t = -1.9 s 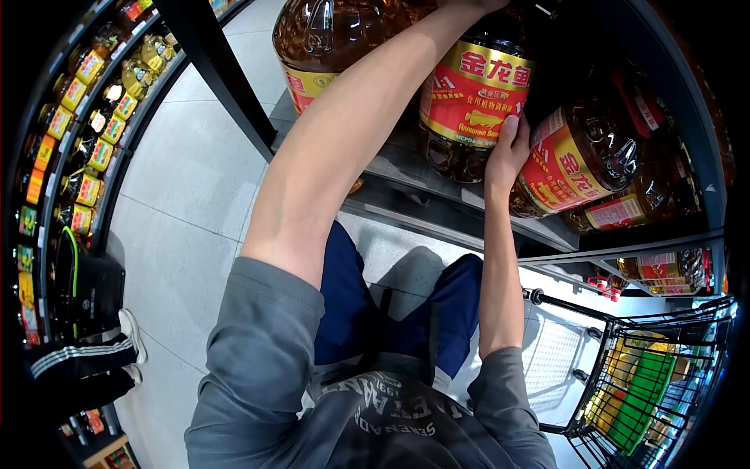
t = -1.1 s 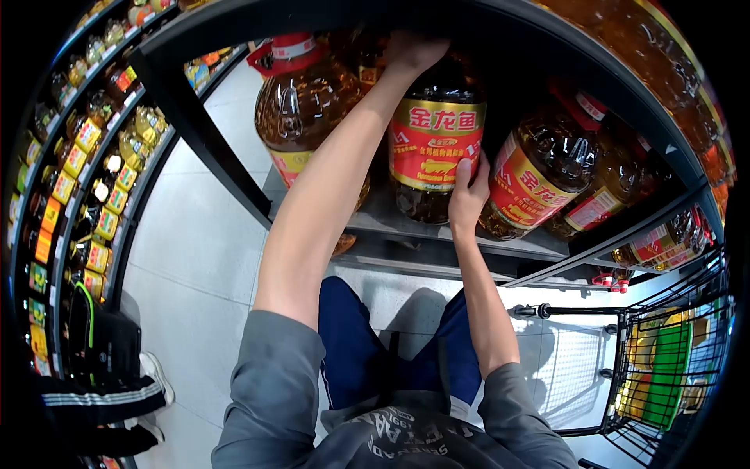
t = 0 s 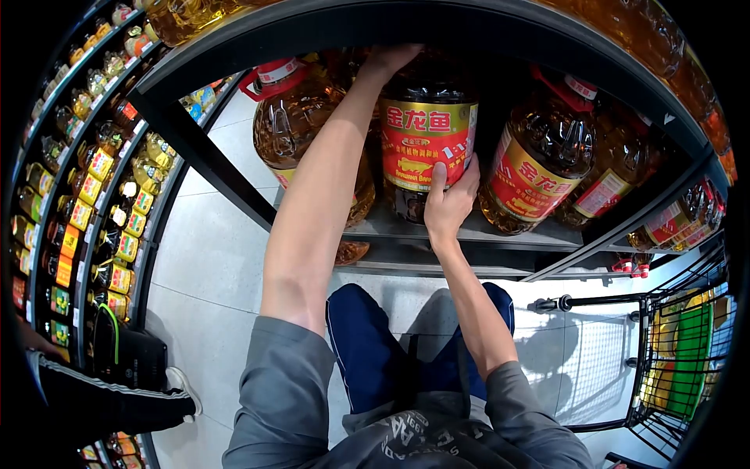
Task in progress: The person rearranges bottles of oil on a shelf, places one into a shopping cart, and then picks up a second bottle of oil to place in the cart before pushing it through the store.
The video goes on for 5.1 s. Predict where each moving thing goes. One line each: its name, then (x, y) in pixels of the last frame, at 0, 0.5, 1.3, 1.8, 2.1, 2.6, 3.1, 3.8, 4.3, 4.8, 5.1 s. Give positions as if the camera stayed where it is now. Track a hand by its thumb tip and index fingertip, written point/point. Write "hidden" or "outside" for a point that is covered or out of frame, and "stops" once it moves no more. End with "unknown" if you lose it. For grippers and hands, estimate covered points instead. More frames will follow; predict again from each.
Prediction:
large red-label oil jug: (428, 138) (429, 139) (429, 138) (427, 137) (427, 136) (427, 138) (432, 151) (430, 154) (429, 143) (417, 122) (417, 122)
left hand: (434, 31)/(422, 15) (434, 29)/(421, 14) (435, 27)/(420, 10) (433, 25)/(417, 7) (433, 25)/(416, 7) (437, 29)/(417, 9) (458, 50)/(434, 40) (457, 52)/(424, 38) (452, 58)/(421, 36) (515, 120)/(525, 93) (595, 113)/(570, 72)

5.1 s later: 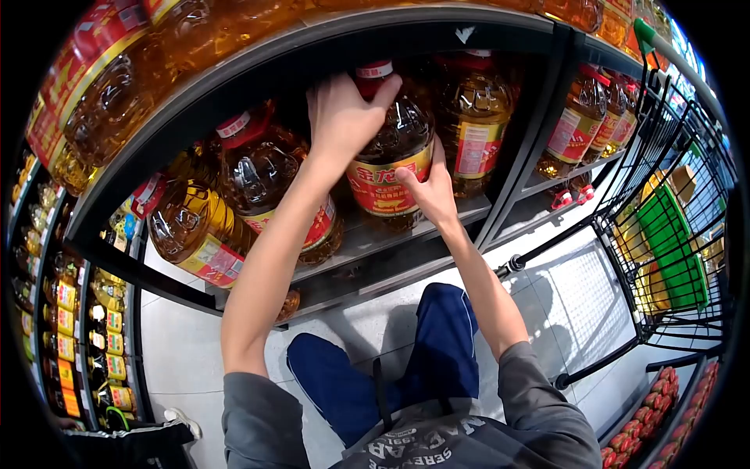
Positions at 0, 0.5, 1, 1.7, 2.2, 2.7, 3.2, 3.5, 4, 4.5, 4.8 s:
large red-label oil jug: (391, 158) (388, 155) (386, 148) (383, 135) (376, 135) (376, 136) (376, 138) (379, 143) (357, 143) stops
left hand: (394, 85)/(356, 64) (403, 76)/(368, 65) (386, 52)/(367, 35) (383, 40)/(354, 24) (379, 37)/(351, 22) (376, 40)/(348, 25) (356, 56)/(328, 35) (366, 62)/(356, 38) (360, 58)/(346, 41) (357, 53)/(343, 42) (364, 57)/(352, 38)
right hand: (394, 170)/(432, 130) (398, 183)/(433, 148) (386, 165)/(420, 136) (391, 140)/(414, 130) (391, 136)/(410, 126) (391, 137)/(411, 127) (392, 144)/(415, 132) (391, 160)/(423, 143) (356, 179)/(412, 167) (357, 191)/(406, 169) (358, 195)/(404, 169)

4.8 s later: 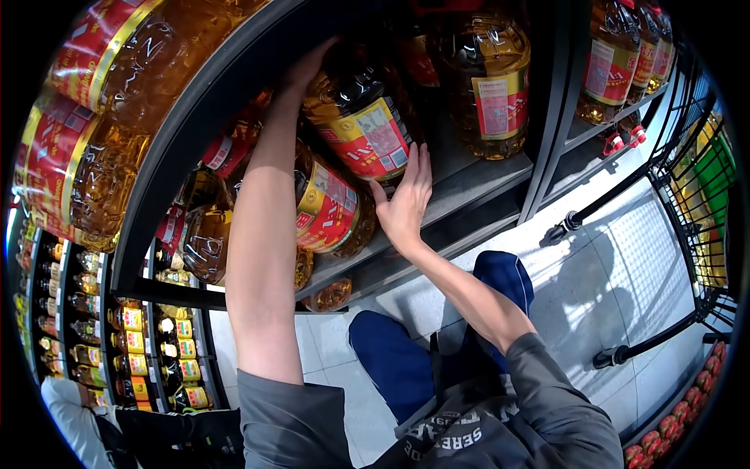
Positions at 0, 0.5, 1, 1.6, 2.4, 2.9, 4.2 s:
large red-label oil jug: (361, 123) (386, 121) (378, 125) (393, 106) (375, 126) (369, 120) (388, 128)
left hand: (339, 34)/(322, 17) (347, 18)/(311, 23) (336, 30)/(324, 16) (333, 15)/(301, 13) (347, 33)/(341, 13) (344, 40)/(307, 17) (351, 30)/(317, 40)
right hand: (376, 182)/(419, 145) (395, 169)/(425, 120) (363, 146)/(408, 70) (382, 124)/(381, 71) (367, 150)/(415, 91) (362, 157)/(405, 110) (386, 133)/(404, 66)

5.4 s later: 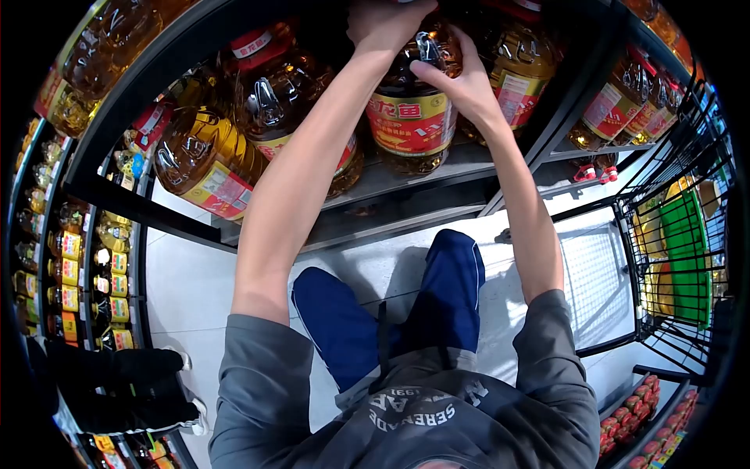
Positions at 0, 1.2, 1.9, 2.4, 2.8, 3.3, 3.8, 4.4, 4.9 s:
large red-label oil jug: (412, 98) (401, 109) (391, 102) (386, 79) (388, 69) (390, 55) (390, 55) (390, 55) hidden
wire shopping cart with green trim: (682, 244) (682, 244) (682, 244) (682, 244) (682, 244) (682, 244) (682, 244) (697, 231) (679, 234)
left hand: outside (412, 62)/(381, 11) (404, 74)/(381, 15) (416, 86)/(394, 39) (408, 81)/(395, 61) (271, 421)/(267, 418) (266, 434)/(267, 435) unknown
right hand: (413, 69)/(451, 26) (429, 46)/(449, 28) (408, 29)/(430, 2) (423, 39)/(431, 20) (426, 75)/(427, 61) (544, 237)/(566, 198) unknown

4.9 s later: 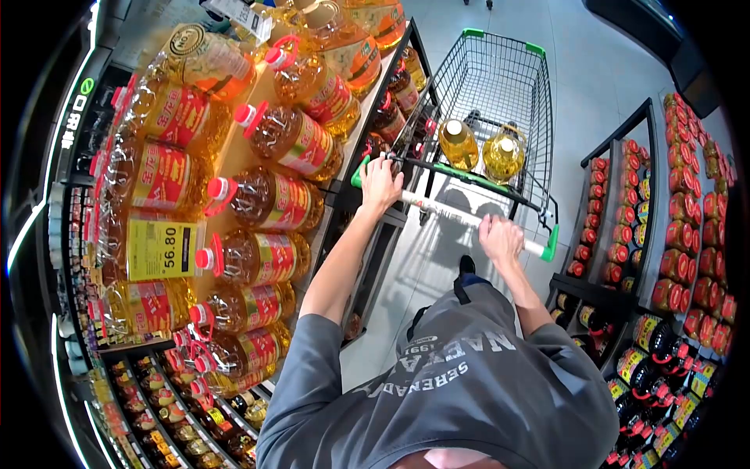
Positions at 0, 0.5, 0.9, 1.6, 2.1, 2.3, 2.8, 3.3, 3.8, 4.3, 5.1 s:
wire shopping cart with green trim: (486, 117) (486, 114) (493, 104) (506, 84) (497, 70) (490, 64) (480, 49) (474, 38) (468, 31) (453, 27) (435, 26)
left hand: (401, 175)/(390, 161) (399, 170)/(399, 148) (423, 151)/(416, 130) (437, 111)/(429, 99) (460, 92)/(449, 83) (467, 82)/(455, 75) (472, 56)/(459, 52) (468, 35)/(456, 32) (468, 18)/(458, 15) (474, 8)/(465, 5) outside
right hand: (487, 217)/(494, 227) (491, 206)/(497, 213) (513, 177)/(518, 182) (530, 119)/(534, 128) (548, 87)/(552, 95) (550, 72)/(554, 79) (543, 42)/(547, 49) (531, 20)/(535, 26) (523, 3)/(527, 8) outside outside

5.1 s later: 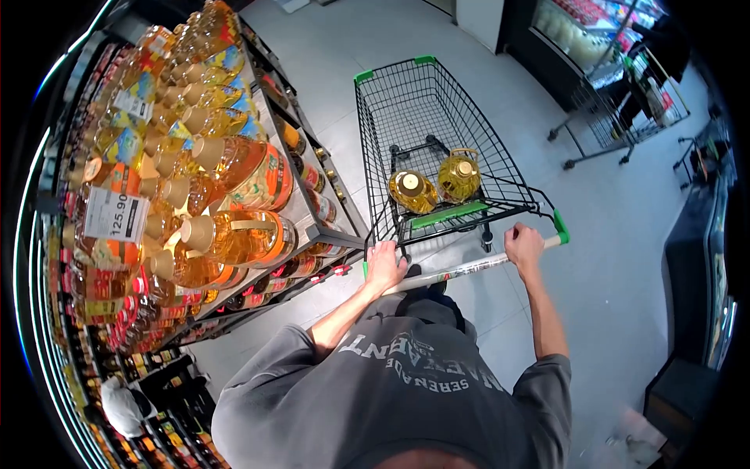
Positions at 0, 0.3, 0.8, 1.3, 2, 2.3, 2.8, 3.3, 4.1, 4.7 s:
wire shopping cart with green trim: (427, 148) (405, 139) (383, 119) (369, 97) (354, 75) (349, 66) (340, 50) (331, 36) (307, 34) (297, 35)
left hand: (403, 261)/(394, 246) (397, 247)/(384, 233) (384, 213)/(369, 205) (362, 174)/(353, 173) (347, 142)/(341, 141) (348, 132)/(343, 132) (337, 108)/(335, 111) (321, 89)/(319, 92) (303, 70)/(301, 73) (295, 67)/(294, 71)
right hand: (512, 231)/(515, 235) (501, 207)/(504, 210) (479, 166)/(485, 169) (456, 137)/(462, 140) (435, 102)/(442, 107) (429, 87)/(437, 93) (414, 61)/(420, 65) (390, 44)/(396, 48) (361, 32)/(366, 35) (347, 30)/(353, 32)

